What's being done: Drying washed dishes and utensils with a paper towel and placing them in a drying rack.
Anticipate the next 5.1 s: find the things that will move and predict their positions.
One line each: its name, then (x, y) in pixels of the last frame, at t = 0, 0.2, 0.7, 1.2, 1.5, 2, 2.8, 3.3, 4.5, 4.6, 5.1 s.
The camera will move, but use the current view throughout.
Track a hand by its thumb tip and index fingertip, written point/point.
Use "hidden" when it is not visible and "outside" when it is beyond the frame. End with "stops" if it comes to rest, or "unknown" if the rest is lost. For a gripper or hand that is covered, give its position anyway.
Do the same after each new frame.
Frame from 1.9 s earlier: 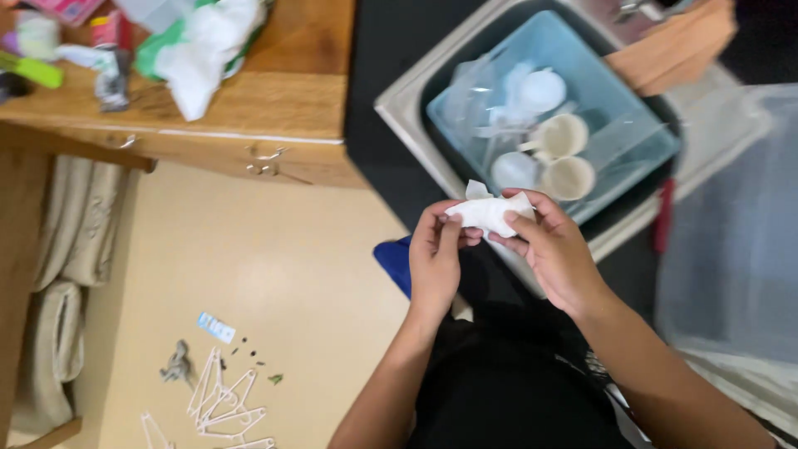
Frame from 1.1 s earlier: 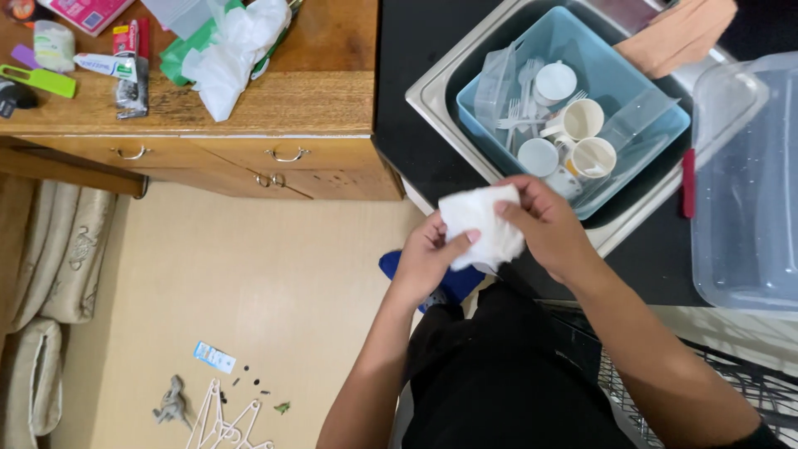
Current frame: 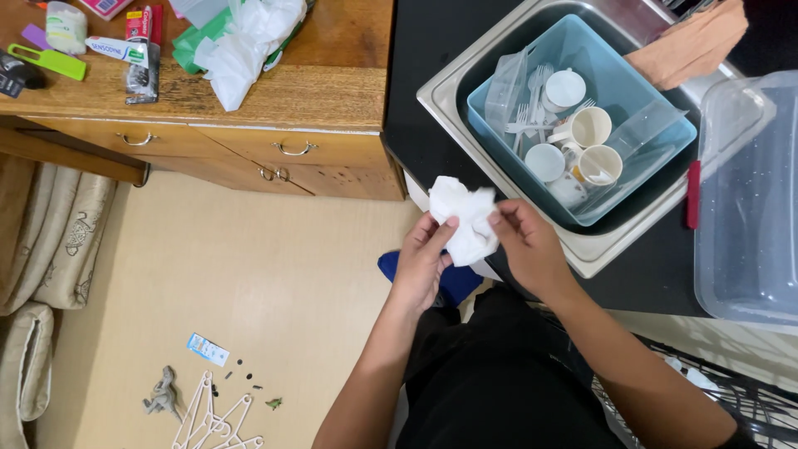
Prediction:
white paper towel: (464, 221) (472, 220) (474, 226) (465, 215) (468, 226) (448, 203) (470, 252) (470, 232) (546, 179) (547, 178) (564, 160)
left hand: (448, 218)/(458, 208) (448, 222)/(453, 211) (448, 229)/(439, 210) (432, 215)/(458, 202) (455, 209)/(462, 200) (449, 224)/(455, 184) (407, 209)/(434, 210) (456, 246)/(415, 199) (540, 183)/(529, 174) (544, 184)/(529, 172) (569, 161)/(565, 155)
right hand: (491, 222)/(488, 218) (507, 213)/(499, 208) (503, 212)/(501, 198) (524, 200)/(519, 180) (473, 216)/(481, 202) (464, 203)/(480, 186) (477, 213)/(465, 215) (487, 224)/(490, 191) (565, 174)/(546, 168) (568, 171)/(549, 164) (587, 168)/(585, 152)

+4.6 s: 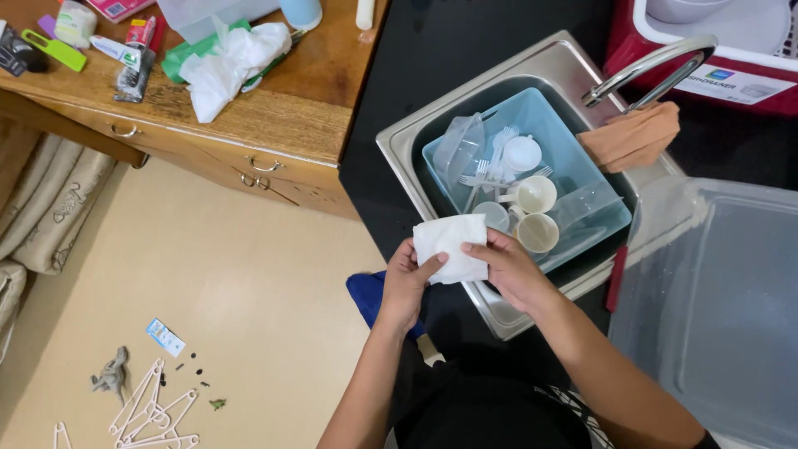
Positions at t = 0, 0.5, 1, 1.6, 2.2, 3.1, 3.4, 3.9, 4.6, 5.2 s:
white paper towel: (450, 248) (479, 232) (548, 233) (547, 237) (536, 249) (526, 269) (534, 260) (483, 201) (409, 235) (435, 226)
metal fork: hidden hidden hidden hidden hidden hidden hidden hidden (398, 264) (435, 264)
clear plastic container: (459, 148) (459, 148) (459, 148) (459, 148) (439, 140) (455, 139) (462, 142) (460, 152) stops
left hand: (444, 254)/(437, 240) (476, 235)/(477, 229) (481, 185)/(475, 189) (466, 169)/(463, 159) (461, 173)/(456, 169) (443, 157)/(432, 162) (436, 146)/(431, 147) (457, 220)/(452, 201) (400, 270)/(406, 292) (432, 274)/(438, 298)
right hand: (468, 247)/(457, 235) (501, 242)/(507, 225) (560, 228)/(551, 223) (556, 234)/(548, 231) (543, 243)/(536, 239) (535, 263)/(527, 256) (540, 257)/(533, 248) (463, 195)/(462, 177) (433, 190)/(405, 208) (456, 210)/(429, 206)

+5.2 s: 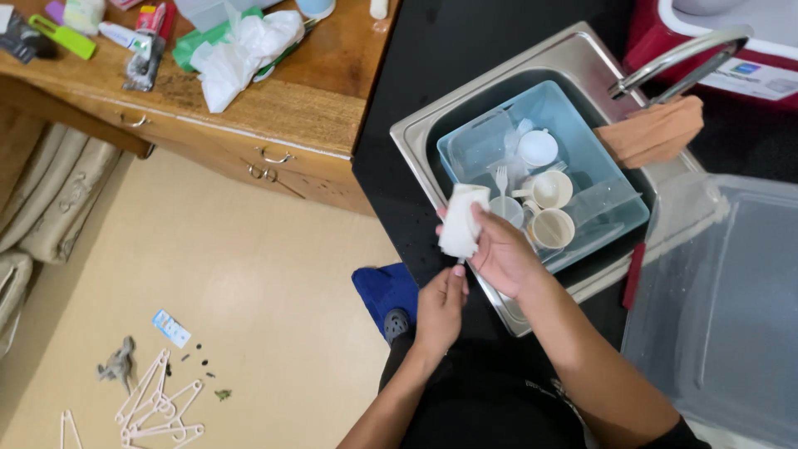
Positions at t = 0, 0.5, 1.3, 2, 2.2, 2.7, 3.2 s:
white paper towel: (463, 221) (457, 229) (428, 217) (450, 233) (448, 244) (457, 293) (467, 311)
metal fork: (461, 259) (459, 266) (429, 254) (436, 234) (454, 236) (446, 270) (409, 274)
left hand: (458, 271)/(463, 295) (457, 276)/(464, 300) (429, 265)/(432, 286) (435, 259)/(445, 280) (434, 264)/(438, 281) (410, 236)/(409, 251) (344, 239)/(347, 247)
right hand: (486, 204)/(455, 200) (465, 203)/(440, 207) (453, 204)/(441, 195) (467, 204)/(441, 200) (448, 224)/(437, 219) (441, 267)/(433, 280) (452, 295)/(444, 303)

